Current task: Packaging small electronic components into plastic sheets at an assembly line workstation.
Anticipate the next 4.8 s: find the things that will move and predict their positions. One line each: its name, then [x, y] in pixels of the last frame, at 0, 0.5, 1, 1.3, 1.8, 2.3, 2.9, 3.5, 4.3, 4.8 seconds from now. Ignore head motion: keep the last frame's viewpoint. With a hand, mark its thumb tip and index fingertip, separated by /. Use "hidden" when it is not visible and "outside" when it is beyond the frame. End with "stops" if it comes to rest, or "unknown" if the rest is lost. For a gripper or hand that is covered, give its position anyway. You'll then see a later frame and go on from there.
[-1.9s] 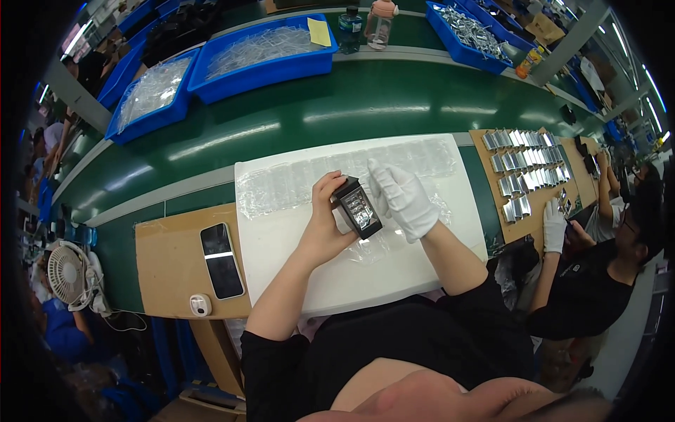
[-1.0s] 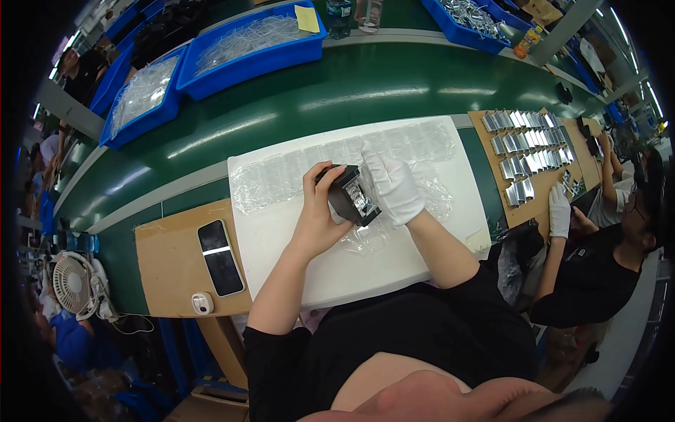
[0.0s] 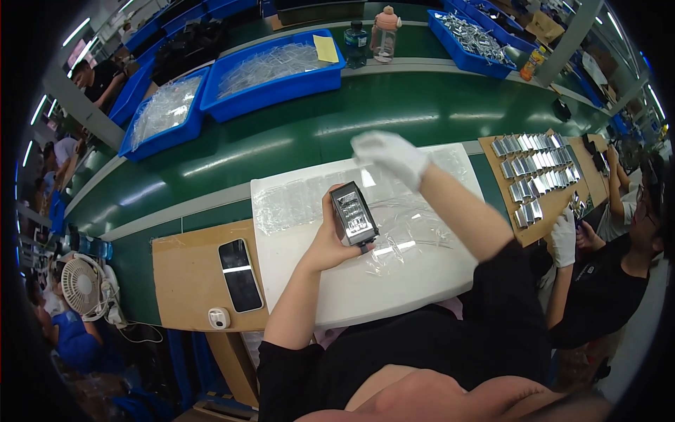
black plastic lamp housing: [353, 214] [360, 216] [371, 224] [373, 225] [380, 231] [381, 232] [384, 223] [256, 146] stops
crumpled clear plastic film: [406, 234] [406, 234] [406, 234] [406, 234] [406, 234] [406, 234] [406, 234] [406, 234] [399, 237] [417, 222]
thin clear plastic strip: hidden hidden hidden [414, 209] [450, 199] [393, 227] hidden hidden hidden hidden
left hand: [367, 248]/[339, 185] [368, 259]/[351, 193] [371, 264]/[365, 201] [370, 262]/[366, 201] [372, 261]/[374, 205] [375, 261]/[379, 212] [383, 255]/[382, 211] [372, 238]/[377, 215] [369, 233]/[376, 218] [375, 237]/[389, 224]
right hand: [358, 150]/[356, 143] [403, 160]/[402, 151] [418, 230]/[418, 219] [430, 228]/[431, 220] [462, 189]/[460, 187] [400, 228]/[405, 226] [386, 240]/[399, 232] [408, 149]/[410, 148] [403, 232]/[408, 223] [444, 202]/[440, 203]

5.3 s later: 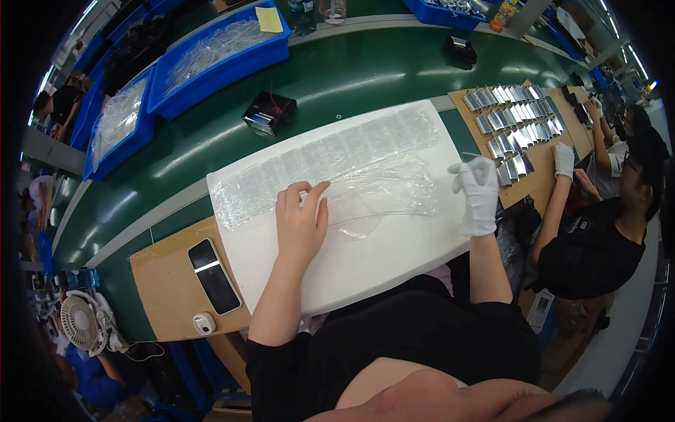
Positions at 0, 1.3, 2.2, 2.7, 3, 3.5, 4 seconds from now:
black plastic lamp housing: [460, 51] [460, 51] [460, 51] [460, 51] [460, 51] [394, 74] [388, 144]
crumpled clear plastic film: [382, 195] [366, 202] [379, 199] [400, 172] [398, 165] [404, 163] [411, 184]
left hand: [323, 205]/[330, 188] [324, 213]/[339, 195] [333, 213]/[344, 193] [335, 156]/[363, 131] [359, 84]/[363, 61] [343, 77]/[344, 76] [333, 124]/[345, 134]
right hand: [461, 170]/[463, 167] [398, 216]/[403, 216] [431, 121]/[421, 138] [410, 121]/[401, 134] [400, 126]/[398, 129] [414, 118]/[412, 118] [387, 158]/[392, 158]

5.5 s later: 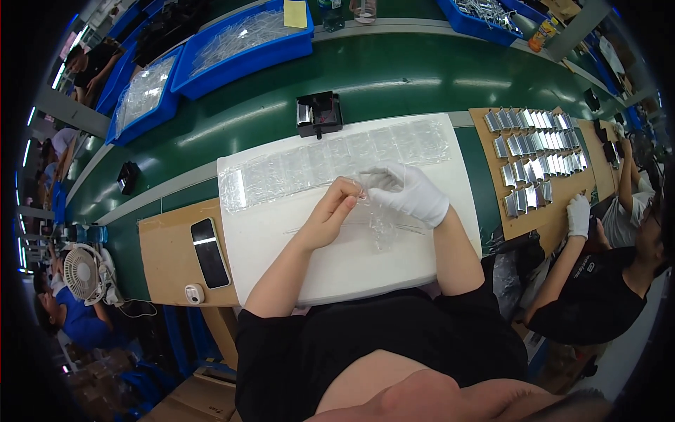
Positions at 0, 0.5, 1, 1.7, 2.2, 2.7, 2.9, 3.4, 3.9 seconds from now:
black plastic lamp housing: [319, 114] [319, 114] [319, 114] [262, 126] [319, 105] stops
crumpled clear plastic film: [374, 214] [354, 210] [325, 189] [304, 170] [308, 171] [444, 203] [508, 246] hidden hidden
left hand: [356, 198]/[360, 200] [334, 190]/[338, 191] [325, 165]/[322, 152] [282, 143]/[268, 131] [288, 132]/[285, 122] [394, 233]/[400, 200] [383, 227]/[389, 199] [373, 213]/[376, 191] [372, 208]/[376, 192]
right hand: [372, 197]/[363, 175] [370, 190]/[363, 177] [418, 141]/[412, 139] [405, 144]/[400, 143] [382, 167]/[375, 165] [458, 223]/[453, 214] [518, 261]/[513, 260] [497, 262]/[497, 261] [490, 273]/[488, 272]

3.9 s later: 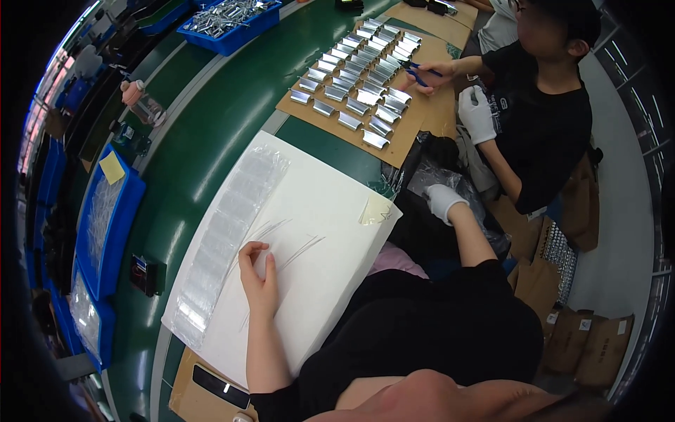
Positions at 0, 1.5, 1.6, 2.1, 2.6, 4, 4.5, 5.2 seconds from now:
clear rectangular cover plate: hidden hidden hidden hidden hidden [193, 241] [196, 223] [199, 198]
left hand: [273, 259]/[264, 245] [236, 261]/[210, 249] [236, 262]/[209, 249] [235, 265]/[208, 247] [235, 271]/[206, 249] [215, 273]/[189, 258] [178, 285]/[183, 301] [144, 311]/[151, 317]
right hand: [428, 198]/[426, 197] [216, 249]/[211, 236] [217, 252]/[212, 237] [221, 252]/[214, 238] [218, 251]/[215, 239] [208, 246]/[209, 230] [208, 231]/[219, 213] [205, 211]/[217, 198]

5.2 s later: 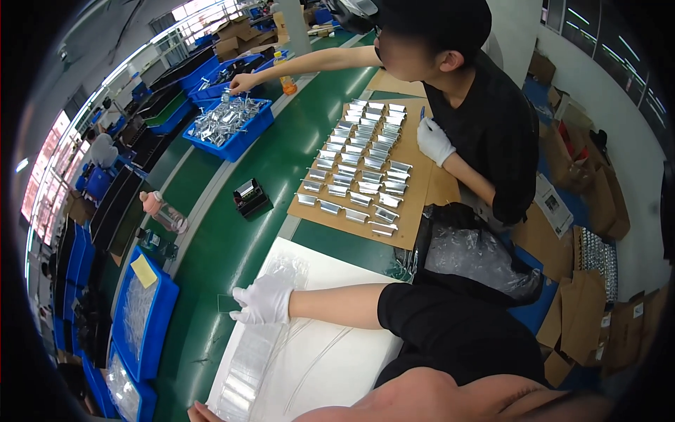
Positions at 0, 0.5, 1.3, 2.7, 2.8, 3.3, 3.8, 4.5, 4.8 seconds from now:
black plastic lamp housing: hidden hidden hidden [216, 318] [223, 326] [213, 354] [201, 354] [178, 399] [178, 399]
clear rectangular cover plate: [228, 304] [226, 302] [221, 312] [250, 250] [251, 250] [247, 303] [258, 310] hidden hidden
left hand: [186, 399]/[193, 405] outside [229, 410]/[215, 404] [199, 307]/[208, 303] [206, 306]/[215, 303] [219, 303]/[228, 312] [212, 306]/[227, 306] [290, 292]/[263, 280] [245, 297]/[238, 284]
right hand: [235, 315]/[245, 302] [238, 308]/[249, 298] [234, 317]/[243, 305] [257, 238]/[241, 253] [260, 234]/[244, 250] [256, 307]/[249, 300] [260, 302]/[259, 305] [280, 239]/[280, 240] [256, 272]/[248, 263]

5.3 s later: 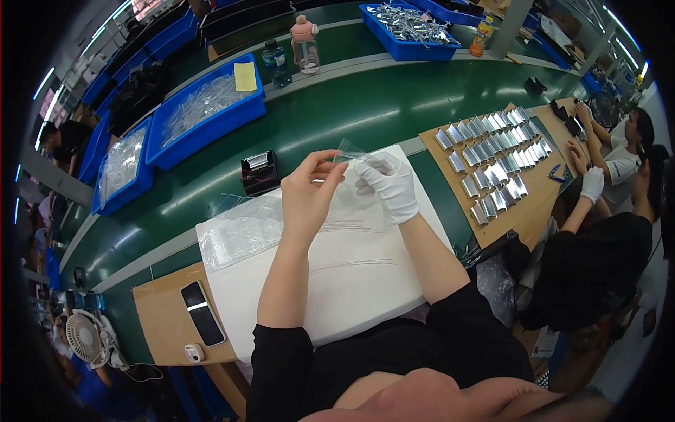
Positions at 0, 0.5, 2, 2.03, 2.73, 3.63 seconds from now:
clear rectangular cover plate: [353, 155] [347, 169] [355, 169] [355, 174] [352, 173] [354, 159]
left hand: [341, 174]/[336, 157] [328, 169]/[324, 153] [340, 187]/[340, 178] [339, 186]/[338, 178] [339, 177]/[342, 169] [319, 168]/[327, 158]
right hand: [359, 169]/[360, 167] [348, 181]/[354, 184] [359, 176]/[360, 168] [361, 175]/[362, 168] [368, 164]/[368, 160] [382, 150]/[381, 145]

